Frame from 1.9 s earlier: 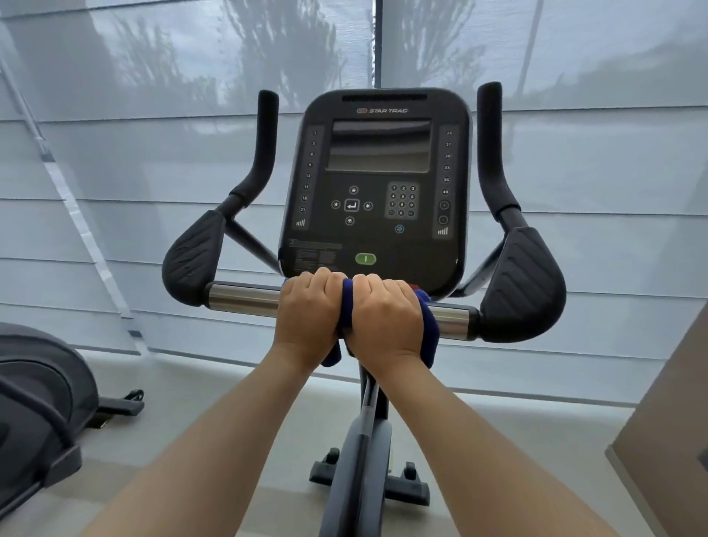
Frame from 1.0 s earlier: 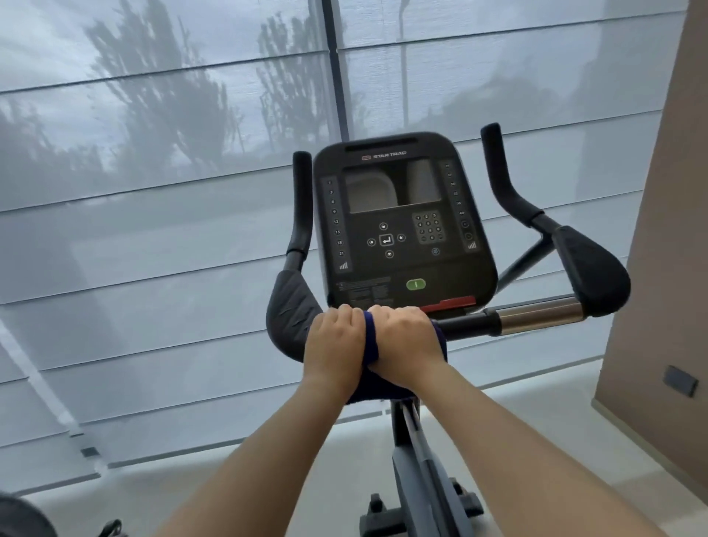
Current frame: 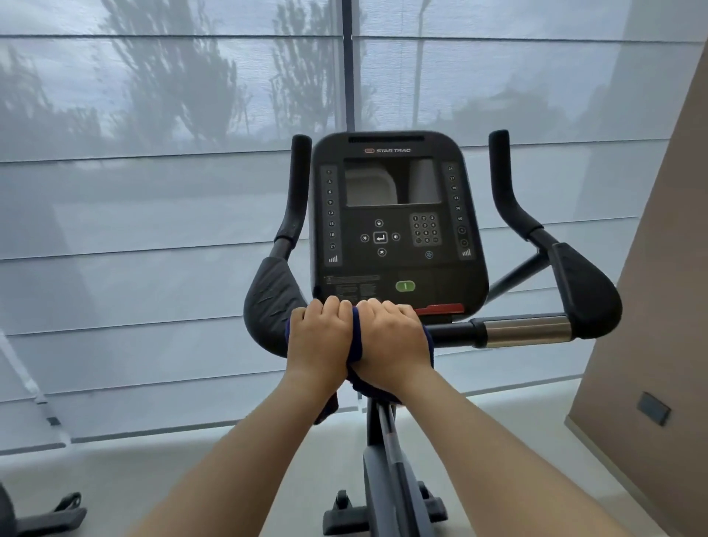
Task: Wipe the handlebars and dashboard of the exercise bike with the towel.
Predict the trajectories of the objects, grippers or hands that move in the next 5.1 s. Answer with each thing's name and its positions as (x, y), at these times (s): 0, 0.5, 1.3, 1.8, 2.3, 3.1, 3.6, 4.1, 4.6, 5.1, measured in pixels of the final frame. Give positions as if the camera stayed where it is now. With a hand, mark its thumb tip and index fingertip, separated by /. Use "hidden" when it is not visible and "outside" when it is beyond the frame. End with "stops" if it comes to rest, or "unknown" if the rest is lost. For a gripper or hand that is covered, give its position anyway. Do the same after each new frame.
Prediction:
blue towel: (355, 349) (357, 349) (270, 337) (273, 342) (279, 334) (275, 352) (267, 333) (263, 325) (259, 331) (264, 314)
left hand: (343, 345)/(343, 318) (346, 344)/(348, 313) (272, 343)/(280, 287) (266, 351)/(274, 301) (275, 296)/(284, 266) (264, 343)/(265, 296) (255, 303)/(261, 267) (260, 290)/(269, 263) (257, 322)/(259, 271) (263, 278)/(263, 241)
right hand: (352, 345)/(363, 325) (338, 354)/(362, 320) (273, 324)/(289, 281) (277, 333)/(289, 289) (284, 294)/(284, 271) (289, 326)/(281, 298) (278, 294)/(266, 276) (271, 290)/(268, 257) (274, 304)/(262, 277) (277, 269)/(262, 257)

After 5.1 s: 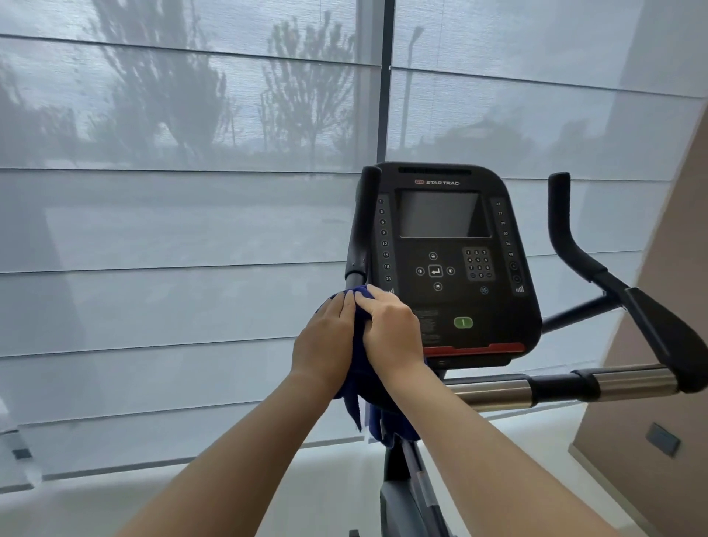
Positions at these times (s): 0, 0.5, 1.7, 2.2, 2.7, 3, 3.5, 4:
blue towel: (358, 360) (355, 359) (348, 283) (343, 279) (339, 297) (349, 280) (363, 219) (361, 224)
left hand: (355, 319)/(354, 279) (342, 319)/(355, 288) (342, 258)/(358, 240) (336, 268)/(353, 250) (332, 285)/(354, 270) (349, 277)/(358, 262) (353, 201)/(360, 169) (353, 217)/(359, 178)
right hand: (374, 312)/(355, 297) (370, 307)/(353, 292) (363, 254)/(358, 244) (349, 261)/(345, 244) (355, 280)/(347, 267) (359, 270)/(352, 255) (377, 189)/(369, 169) (369, 214)/(360, 182)

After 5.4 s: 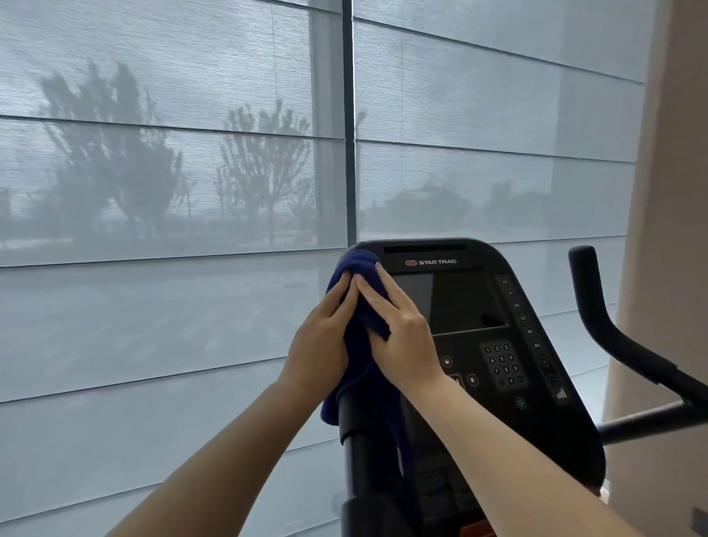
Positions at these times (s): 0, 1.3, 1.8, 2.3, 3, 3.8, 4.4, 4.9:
blue towel: (357, 338) (337, 329) (328, 357) (326, 389) outside outside outside outside
left hand: (347, 325)/(356, 277) (334, 334)/(340, 273) (325, 358)/(326, 295) (322, 377)/(325, 315) (324, 511)/(369, 434) outside outside outside
right hand: (371, 320)/(362, 274) (330, 328)/(344, 266) (346, 338)/(341, 288) (342, 360)/(345, 320) (367, 511)/(370, 455) outside outside outside

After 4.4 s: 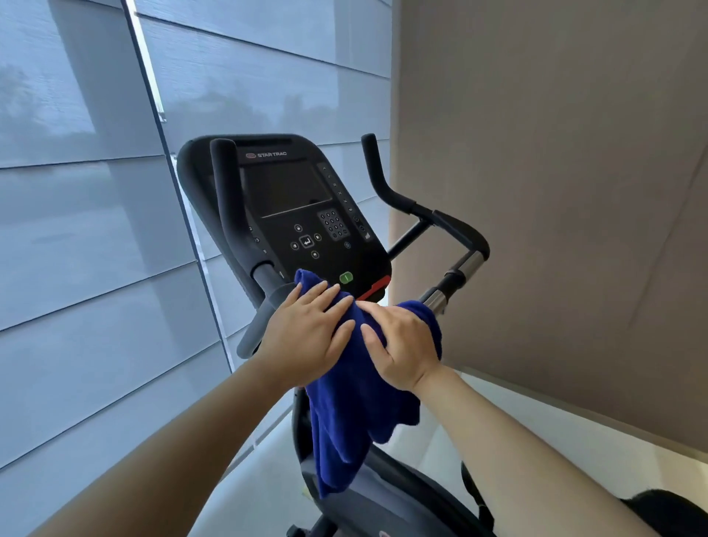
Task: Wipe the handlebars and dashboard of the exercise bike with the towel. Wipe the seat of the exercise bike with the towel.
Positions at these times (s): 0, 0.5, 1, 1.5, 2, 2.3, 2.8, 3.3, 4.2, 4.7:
blue towel: (354, 376) (354, 386) (378, 387) (418, 376) (396, 376) (400, 368) (459, 371) (621, 410) outside outside
left hand: (349, 317)/(351, 292) (354, 314)/(354, 303) (386, 322)/(373, 306) (412, 318)/(393, 310) (378, 296)/(371, 303) (392, 295)/(380, 306) (441, 336)/(420, 321) (584, 371)/(592, 365) outside outside
right hand: (361, 317)/(355, 303) (371, 315)/(361, 309) (388, 333)/(377, 320) (424, 327)/(407, 295) (419, 290)/(410, 297) (429, 286)/(420, 293) (486, 335)/(477, 326) (637, 340)/(628, 344) outside outside

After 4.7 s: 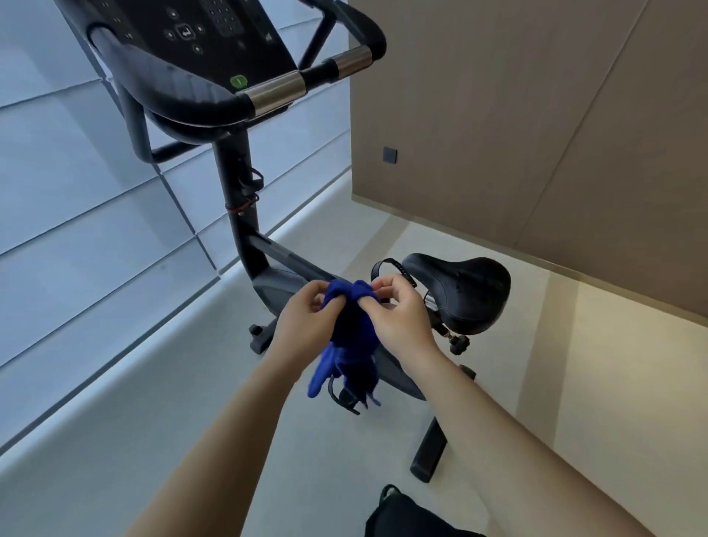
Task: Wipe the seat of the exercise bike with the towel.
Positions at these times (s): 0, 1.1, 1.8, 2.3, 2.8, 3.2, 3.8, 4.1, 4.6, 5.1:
blue towel: (351, 338) (398, 232) (433, 271) (429, 274) (429, 274) (433, 273) (441, 268) (448, 271) (458, 287) (464, 290)
left hand: (342, 293)/(344, 287) (387, 195)/(406, 195) (415, 263)/(431, 248) (417, 271)/(430, 252) (407, 275)/(430, 248) (409, 273)/(432, 250) (430, 258)/(454, 232) (424, 264)/(447, 249) (456, 270)/(469, 257) (457, 273)/(468, 259)
right hand: (358, 293)/(367, 290) (404, 216)/(410, 219) (426, 259)/(452, 245) (427, 271)/(439, 262) (427, 265)/(441, 258) (427, 269)/(442, 254) (448, 251)/(467, 238) (440, 261)/(466, 249) (478, 256)/(493, 252) (481, 263)/(493, 254)

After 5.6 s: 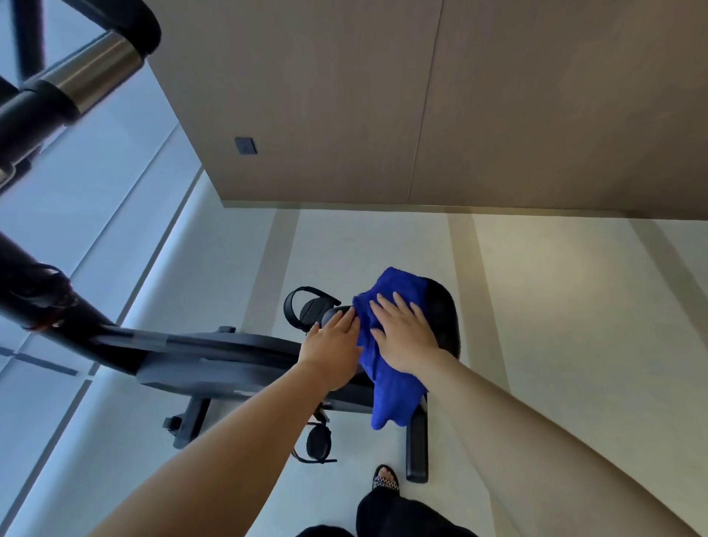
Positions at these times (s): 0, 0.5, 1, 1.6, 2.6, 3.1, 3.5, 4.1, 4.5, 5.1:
blue towel: (387, 349) (381, 354) (419, 342) (432, 325) (423, 342) (391, 353) (391, 353) (429, 334) (433, 331) (419, 332)
left hand: (361, 346)/(360, 309) (364, 363)/(369, 323) (412, 328)/(405, 294) (429, 318)/(413, 289) (398, 308)/(364, 295) (359, 337)/(324, 324) (359, 329)/(326, 307) (425, 326)/(420, 292) (454, 315)/(451, 282) (439, 280)/(436, 263)
right hand: (371, 324)/(374, 295) (393, 354)/(380, 317) (424, 317)/(416, 281) (427, 299)/(412, 278) (386, 299)/(379, 302) (349, 329)/(322, 322) (351, 318)/(331, 313) (435, 315)/(430, 286) (482, 308)/(469, 288) (453, 302)/(447, 279)

